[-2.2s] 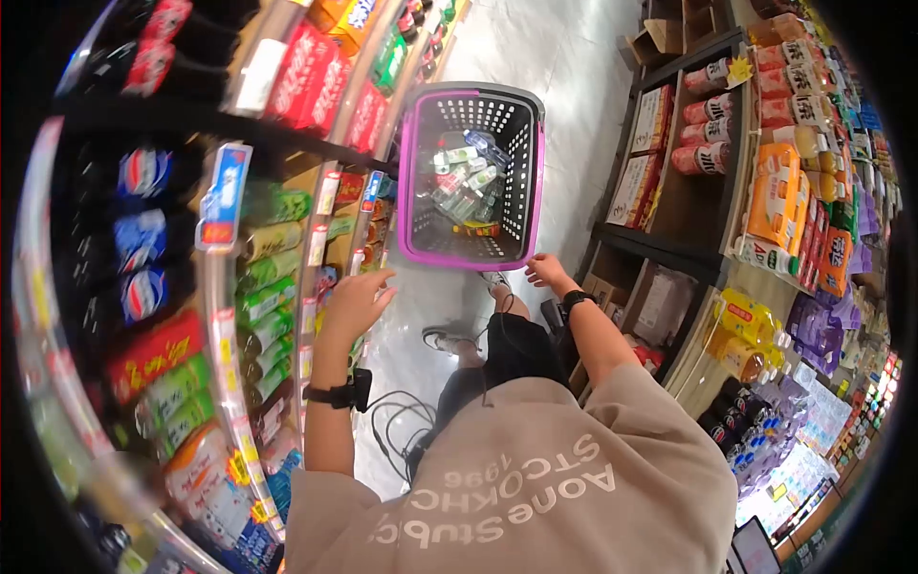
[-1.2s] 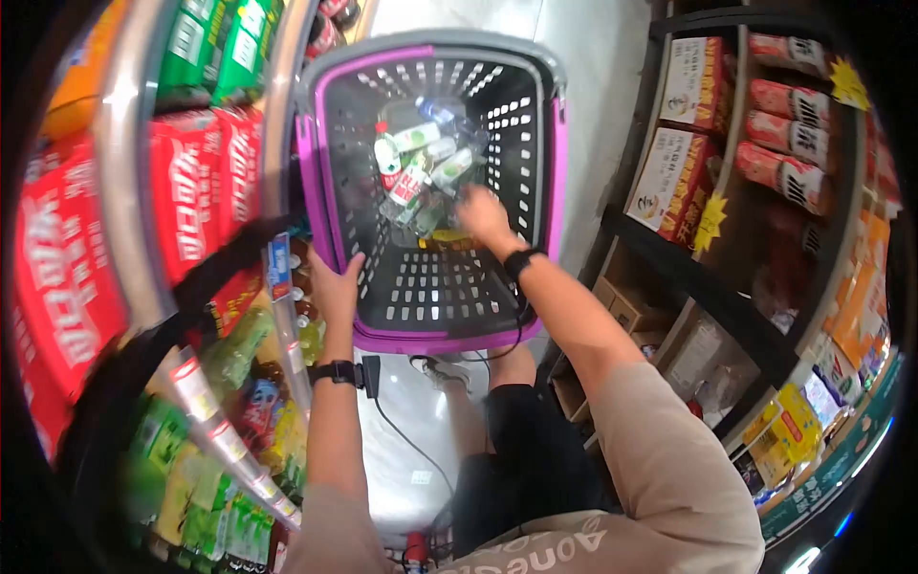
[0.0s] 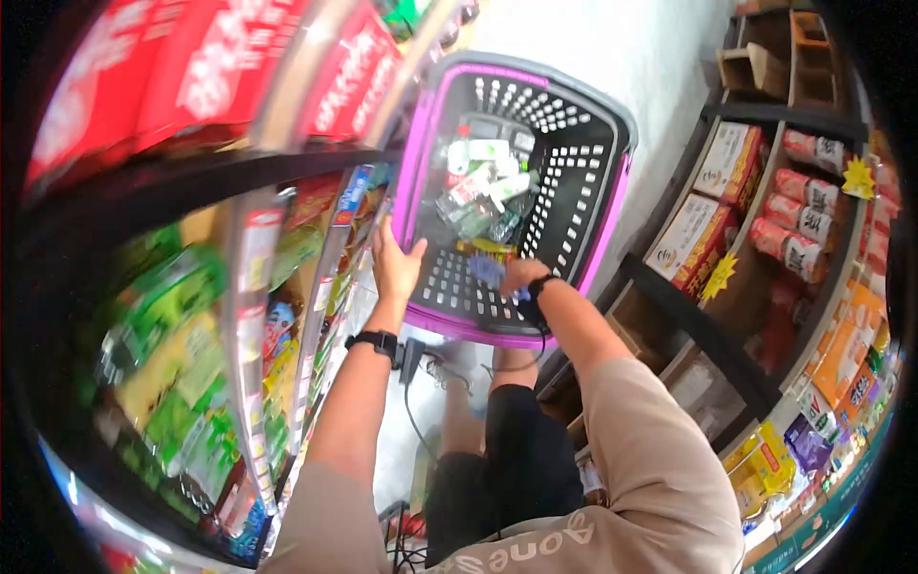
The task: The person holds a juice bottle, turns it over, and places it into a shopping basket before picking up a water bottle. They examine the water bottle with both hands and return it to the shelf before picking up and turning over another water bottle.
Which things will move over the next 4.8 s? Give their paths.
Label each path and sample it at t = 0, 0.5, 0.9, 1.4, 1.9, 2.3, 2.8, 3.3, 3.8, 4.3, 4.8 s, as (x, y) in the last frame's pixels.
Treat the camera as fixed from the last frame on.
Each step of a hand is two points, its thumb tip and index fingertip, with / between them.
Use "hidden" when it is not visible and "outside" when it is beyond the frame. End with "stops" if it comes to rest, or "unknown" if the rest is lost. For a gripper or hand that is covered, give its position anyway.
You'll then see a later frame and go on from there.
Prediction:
clear bluish Ganten water bottle with white cap: (496, 274) (526, 342) (408, 510) hidden hidden hidden hidden hidden hidden hidden hidden
left hand: (422, 241)/(388, 215) (351, 450)/(346, 433) outside/(278, 572) unknown
right hand: (505, 297)/(514, 284) (515, 345)/(516, 339) (445, 528)/(452, 500) unknown

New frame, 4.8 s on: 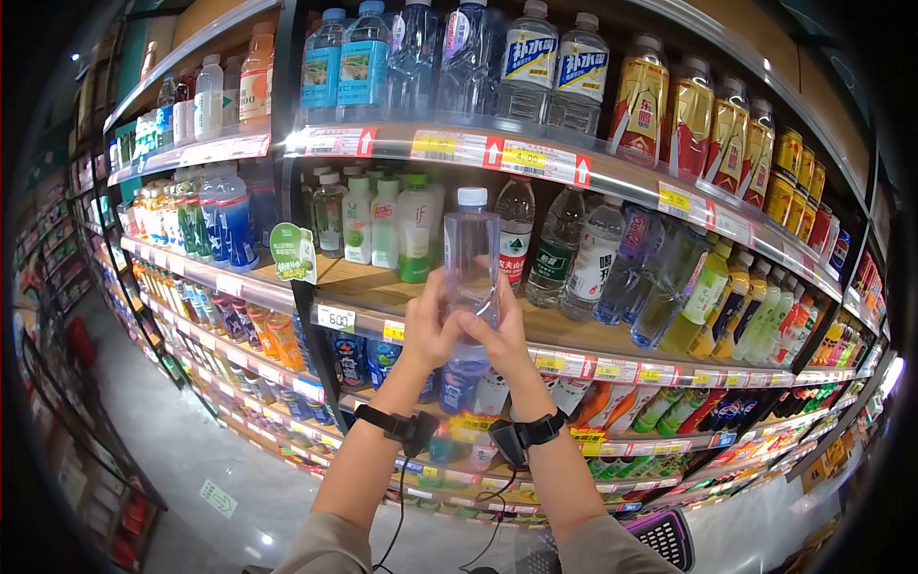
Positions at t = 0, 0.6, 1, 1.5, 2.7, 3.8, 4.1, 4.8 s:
clear bluish Ganten water bottle with white cap: (472, 276) (492, 282) (512, 285) (491, 288) (478, 296) (486, 292) (485, 289) (435, 481)
left hand: (469, 309)/(452, 267) (467, 309)/(463, 268) (477, 316)/(472, 273) (483, 321)/(468, 308) (473, 314)/(473, 298) (469, 299)/(467, 304) (467, 303)/(463, 305) (426, 516)/(423, 471)
right hand: (459, 317)/(480, 261) (498, 310)/(489, 266) (541, 287)/(485, 287) (521, 294)/(494, 262) (500, 297)/(484, 263) (504, 294)/(498, 257) (504, 292)/(494, 256) (448, 522)/(456, 456)

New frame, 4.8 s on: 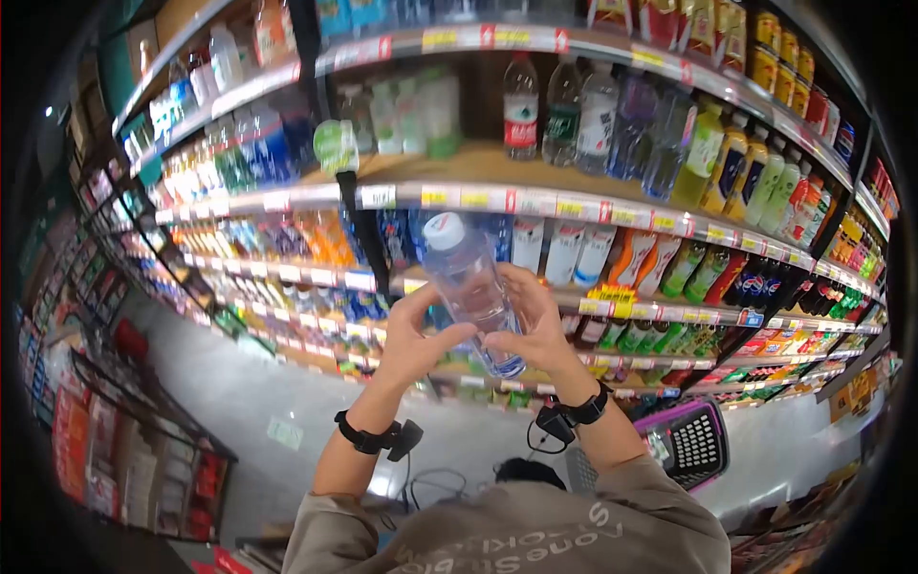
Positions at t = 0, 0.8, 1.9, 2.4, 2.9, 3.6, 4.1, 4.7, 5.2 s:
clear bluish Ganten water bottle with white cap: (475, 294) (470, 458) (466, 468) (459, 463) (487, 459) (479, 422) (459, 420) (498, 400) (574, 381)
left hand: (470, 331)/(464, 291) (452, 466)/(453, 426) (453, 487)/(435, 459) (451, 480)/(437, 452) (499, 484)/(474, 441) (445, 402)/(469, 377) (416, 391)/(453, 367) (469, 363)/(515, 347) (555, 338)/(576, 347)
right hand: (488, 330)/(490, 268) (496, 460)/(480, 434) (484, 475)/(472, 449) (478, 472)/(469, 444) (495, 436)/(490, 431) (517, 453)/(499, 429) (517, 454)/(494, 433) (529, 451)/(516, 441) (588, 433)/(573, 422)

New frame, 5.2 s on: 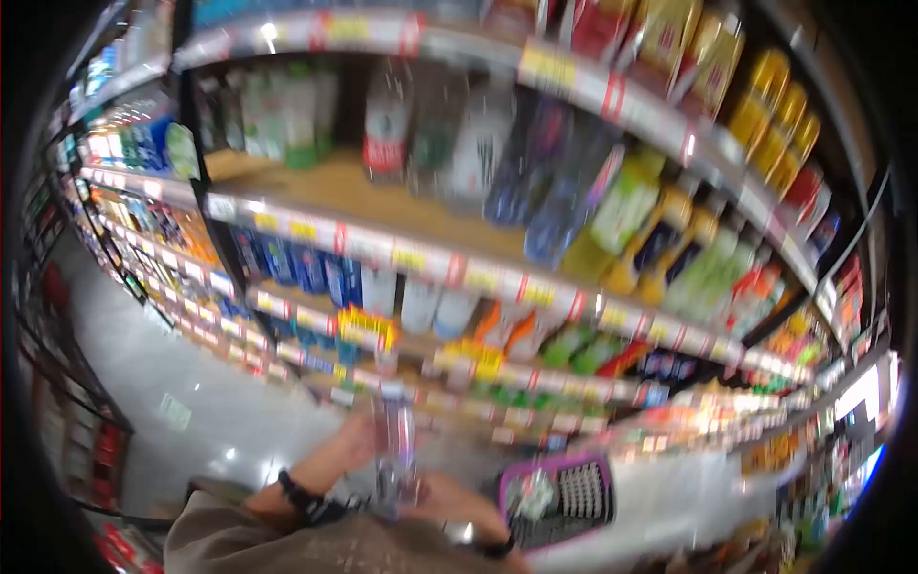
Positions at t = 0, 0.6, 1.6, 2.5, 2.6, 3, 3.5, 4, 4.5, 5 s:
clear bluish Ganten water bottle with white cap: (394, 452) (415, 447) (410, 468) (387, 455) (385, 452) (377, 450) (427, 487) (440, 498) (443, 499) (430, 485)
left hand: (378, 402)/(407, 413) (417, 441)/(419, 413) (419, 452)/(401, 424) (407, 465)/(383, 420) (406, 466)/(382, 419) (395, 478)/(374, 422) (428, 502)/(438, 463) (434, 506)/(450, 476) (439, 508)/(453, 476) (444, 516)/(441, 463)
right hand: (400, 511)/(390, 492) (428, 507)/(417, 478) (425, 524)/(405, 490) (403, 507)/(390, 460) (399, 498)/(391, 449) (415, 472)/(384, 430) (449, 506)/(401, 471) (465, 515)/(419, 482) (471, 515)/(420, 482) (457, 511)/(411, 477)

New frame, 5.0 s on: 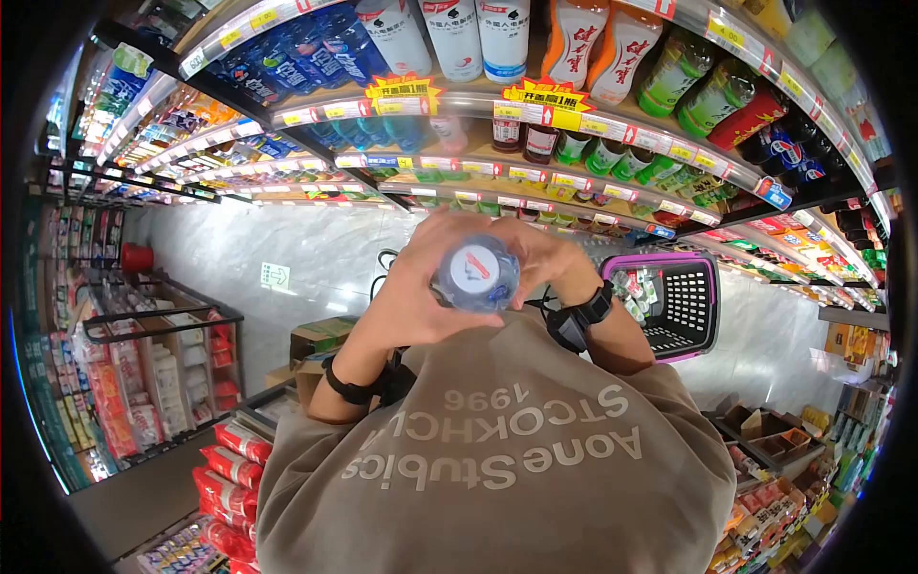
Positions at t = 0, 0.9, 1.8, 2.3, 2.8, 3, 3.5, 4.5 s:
clear bluish Ganten water bottle with white cap: (478, 276) (489, 282) (484, 288) (463, 262) (468, 221) (472, 193) (483, 150) (388, 190)
left hand: (497, 325)/(490, 240) (498, 333)/(503, 249) (500, 335)/(502, 257) (489, 307)/(480, 224) (480, 281)/(476, 153) (478, 271)/(477, 151) (432, 206)/(448, 105) (316, 178)/(399, 131)
right hand: (516, 317)/(456, 267) (525, 326)/(464, 270) (521, 325)/(470, 273) (512, 313)/(471, 219) (490, 310)/(470, 239) (490, 282)/(466, 221) (455, 229)/(445, 164) (487, 287)/(442, 209)

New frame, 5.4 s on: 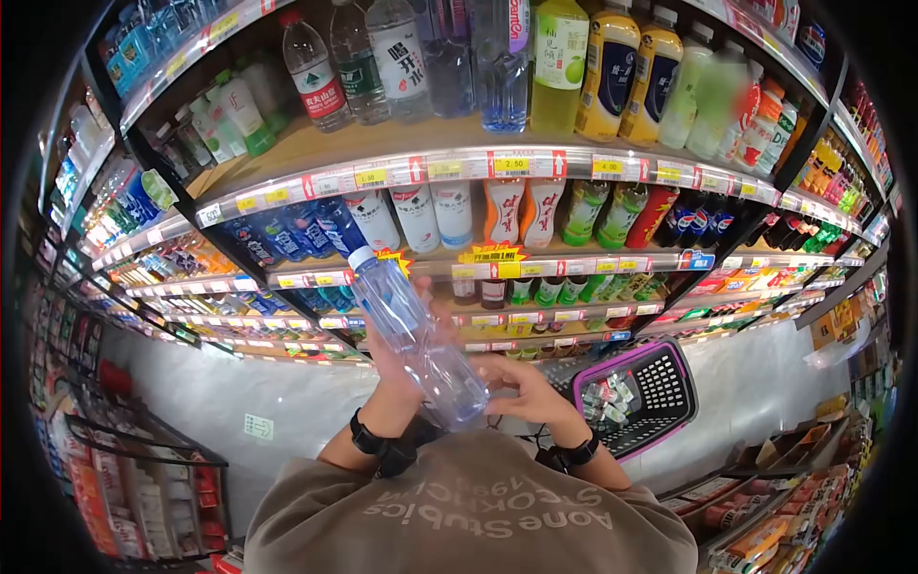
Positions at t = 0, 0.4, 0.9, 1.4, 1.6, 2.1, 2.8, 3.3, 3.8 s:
clear bluish Ganten water bottle with white cap: (417, 339) (423, 310) (429, 307) (437, 325) (426, 310) (451, 309) (483, 352) (481, 364) (481, 352)
left hand: (359, 303)/(421, 282) (352, 282)/(418, 258) (408, 317)/(410, 262) (423, 352)/(431, 281) (420, 336)/(420, 262) (443, 354)/(445, 293) (470, 412)/(461, 336) (471, 420)/(463, 351) (480, 406)/(472, 348)
right hand: (480, 412)/(467, 361) (468, 398)/(468, 332) (441, 375)/(439, 324) (445, 387)/(438, 338) (447, 380)/(439, 324) (478, 378)/(453, 330) (491, 428)/(467, 377) (486, 433)/(459, 386) (488, 429)/(464, 378)

